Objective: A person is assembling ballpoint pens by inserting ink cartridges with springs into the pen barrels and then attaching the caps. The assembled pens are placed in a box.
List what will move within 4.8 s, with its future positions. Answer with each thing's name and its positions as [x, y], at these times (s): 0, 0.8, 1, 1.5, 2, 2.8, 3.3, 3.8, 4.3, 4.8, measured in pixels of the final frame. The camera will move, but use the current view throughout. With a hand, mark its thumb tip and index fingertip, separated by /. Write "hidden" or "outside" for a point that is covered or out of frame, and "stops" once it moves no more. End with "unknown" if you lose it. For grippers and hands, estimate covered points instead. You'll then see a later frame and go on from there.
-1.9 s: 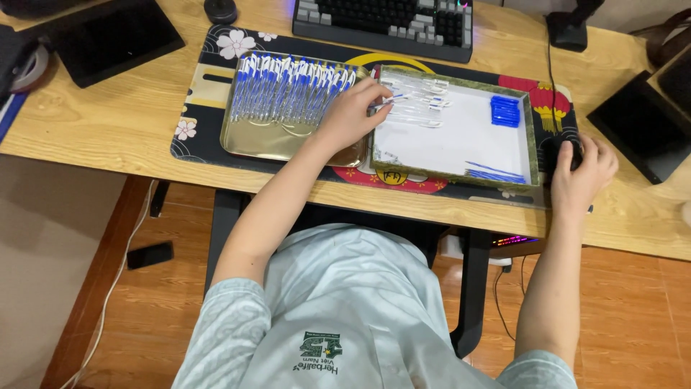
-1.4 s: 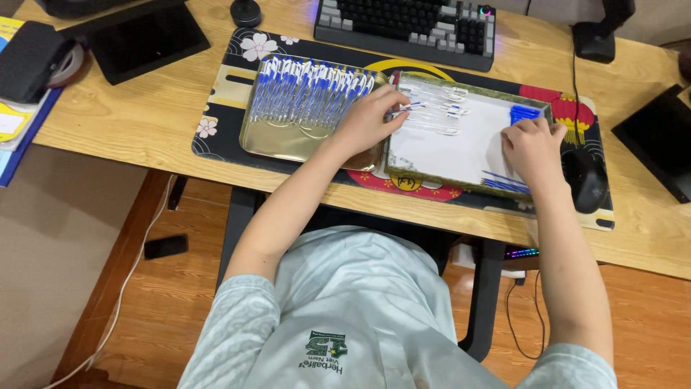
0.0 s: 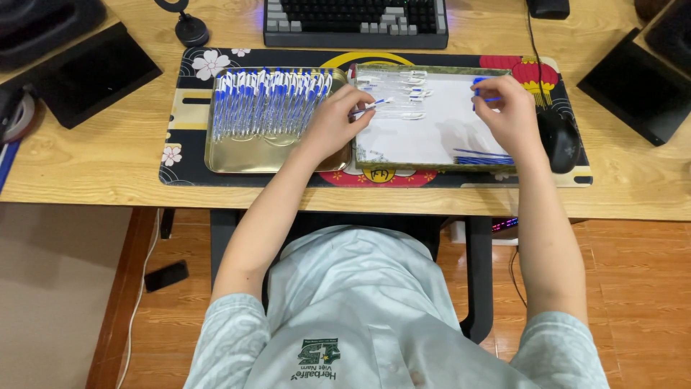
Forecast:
clear pen barrel with white clip: [363, 109] [374, 139] [375, 140] [376, 143] [377, 146] stops
blue pen cap: [489, 99] [426, 138] [422, 140] [424, 139] [422, 137] [427, 136] [423, 139] [427, 136] [423, 139] [417, 138]
left hand: [370, 114]/[373, 103] [380, 145]/[385, 134] stops
right hand: [478, 101]/[476, 86] [417, 138]/[414, 131] [411, 140]/[408, 132] [412, 141]/[407, 134] [412, 139]/[407, 133] [416, 139]/[412, 133] [413, 140]/[409, 133] [428, 134]/[423, 133] [415, 141]/[410, 138] [440, 130]/[427, 121]

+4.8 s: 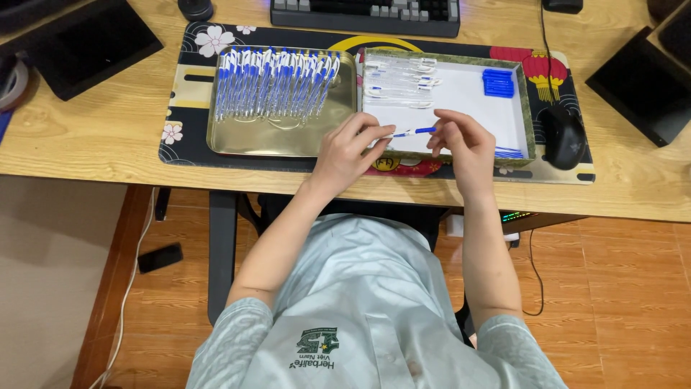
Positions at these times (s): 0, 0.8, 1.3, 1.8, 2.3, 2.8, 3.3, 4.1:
clear pen barrel with white clip: [389, 136] [364, 127] [367, 130] [367, 129] [366, 132] [363, 133] [362, 122] [349, 107]
blue pen cap: [425, 131] [349, 88] [351, 93] [353, 93] [356, 95] hidden hidden hidden
left hand: [386, 136]/[392, 131] [372, 130]/[343, 78] [376, 130]/[346, 79] [376, 131]/[349, 78] [374, 126]/[359, 89] [369, 123]/[354, 94] [362, 111]/[341, 75] [338, 100]/[303, 64]
right hand: [449, 124]/[436, 114] outside outside outside [576, 114]/[574, 103] [541, 137]/[581, 111] [549, 139]/[571, 112] [549, 138]/[572, 113]

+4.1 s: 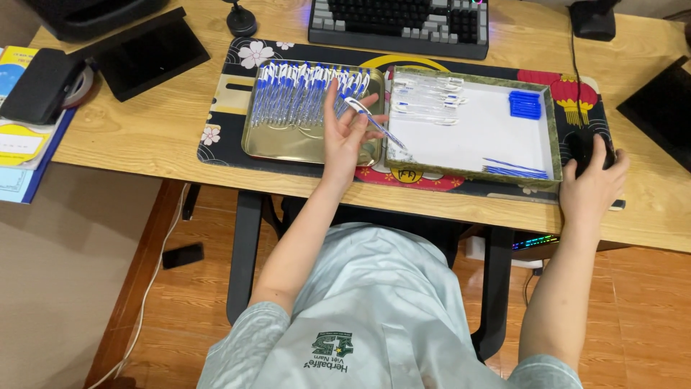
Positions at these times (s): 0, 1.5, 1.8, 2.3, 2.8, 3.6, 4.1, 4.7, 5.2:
clear pen barrel with white clip: [375, 122] [384, 145] [382, 144] [342, 117] [320, 96] hidden hidden hidden hidden
clear pen barrel with white clip: [424, 120] [424, 120] [424, 120] [424, 120] [424, 120] [424, 120] [426, 115] [423, 95] [424, 85]
left hand: [365, 115]/[334, 81] [386, 130]/[374, 90] [384, 130]/[379, 100] [342, 99]/[337, 86] [326, 77]/[321, 77] [414, 106]/[408, 104] [411, 116]/[418, 120] [413, 109]/[419, 100] [406, 101]/[412, 91]
right hand: [574, 163]/[598, 139] [574, 163]/[597, 139] [575, 163]/[597, 139] [572, 162]/[596, 137] [567, 157]/[591, 134] [570, 161]/[594, 136] [575, 161]/[600, 138] [551, 126]/[547, 119] [402, 152]/[398, 143]

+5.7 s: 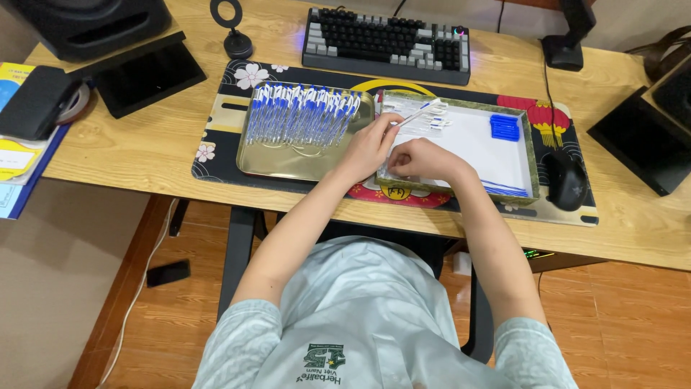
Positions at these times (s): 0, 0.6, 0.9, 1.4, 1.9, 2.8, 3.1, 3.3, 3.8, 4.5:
clear pen barrel with white clip: [412, 116] [400, 106] [407, 142] [406, 142] [396, 133] [409, 131] [409, 131] [409, 131] hidden hidden
clear pen barrel with white clip: hidden hidden hidden hidden hidden [400, 110] [384, 98] [385, 100] [403, 125] [400, 123]
left hand: [397, 128]/[402, 120] [388, 125]/[393, 117] [409, 150]/[403, 135] [404, 133]/[403, 128] [396, 130]/[397, 129] [399, 137]/[390, 114] [382, 110]/[385, 103] [383, 114]/[386, 103] [405, 132]/[406, 120] [401, 128]/[405, 120]
right hand: [390, 175]/[390, 169] [399, 156]/[391, 149] [411, 128]/[413, 121] [408, 126]/[411, 121] [409, 139]/[410, 128] [397, 153]/[393, 154] [394, 153]/[392, 154] [400, 145]/[397, 144] [433, 118]/[429, 111] [433, 118]/[429, 112]

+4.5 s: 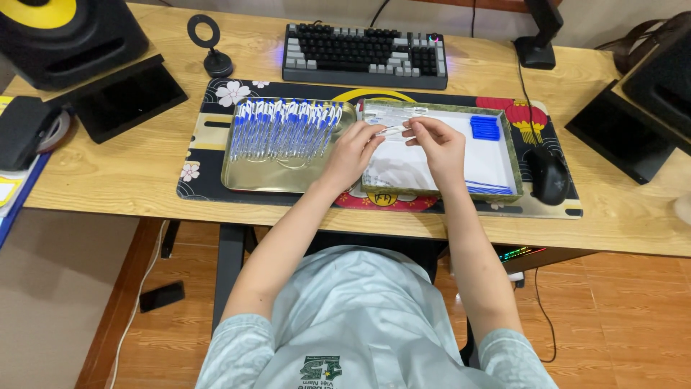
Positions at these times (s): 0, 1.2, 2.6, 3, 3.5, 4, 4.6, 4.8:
clear pen barrel with white clip: [381, 133] [380, 138] [378, 157] [374, 152] [379, 142] [378, 144] stops
blue ink cartridge: hidden [479, 188] [422, 150] [425, 134] [445, 120] [431, 124] stops
left hand: [383, 138]/[386, 129] [385, 139]/[389, 131] [388, 161]/[394, 154] [389, 156]/[391, 143] [388, 145]/[389, 138] stops
right hand: [413, 125]/[408, 121] [469, 189]/[468, 186] [430, 152]/[429, 144] [421, 136]/[416, 135] [446, 120]/[438, 115] [439, 121]/[430, 115] [422, 126]/[431, 117] [428, 127]/[429, 123]

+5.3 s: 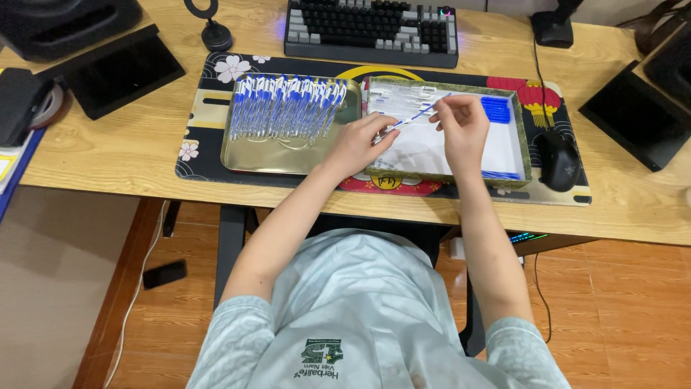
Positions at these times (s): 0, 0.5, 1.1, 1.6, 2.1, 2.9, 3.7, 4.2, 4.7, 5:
clear pen barrel with white clip: [389, 130] [388, 129] [377, 119] [379, 123] [383, 128] [387, 126] [389, 125] [390, 125] [392, 124] [389, 133]
blue ink cartridge: [423, 111] [440, 112] hidden hidden hidden hidden hidden hidden hidden hidden
blue pen cap: hidden hidden [493, 117] [467, 106] [440, 116] [425, 115] [413, 119] [416, 122] [418, 125] hidden
left hand: [398, 133]/[400, 126] [396, 130]/[399, 122] [388, 122]/[389, 113] [390, 127]/[393, 114] [393, 131]/[397, 120] [395, 130]/[399, 118] [393, 128]/[403, 120] [390, 126]/[398, 120] [387, 125]/[391, 123] [385, 130]/[393, 128]
right hand: [439, 105]/[445, 101] [491, 108]/[488, 103] [494, 131]/[495, 128] [471, 106]/[471, 96] [434, 118]/[428, 110] [428, 113]/[421, 111] [409, 127]/[400, 106] [412, 125]/[405, 121] [432, 119]/[413, 120] [415, 136]/[407, 130]

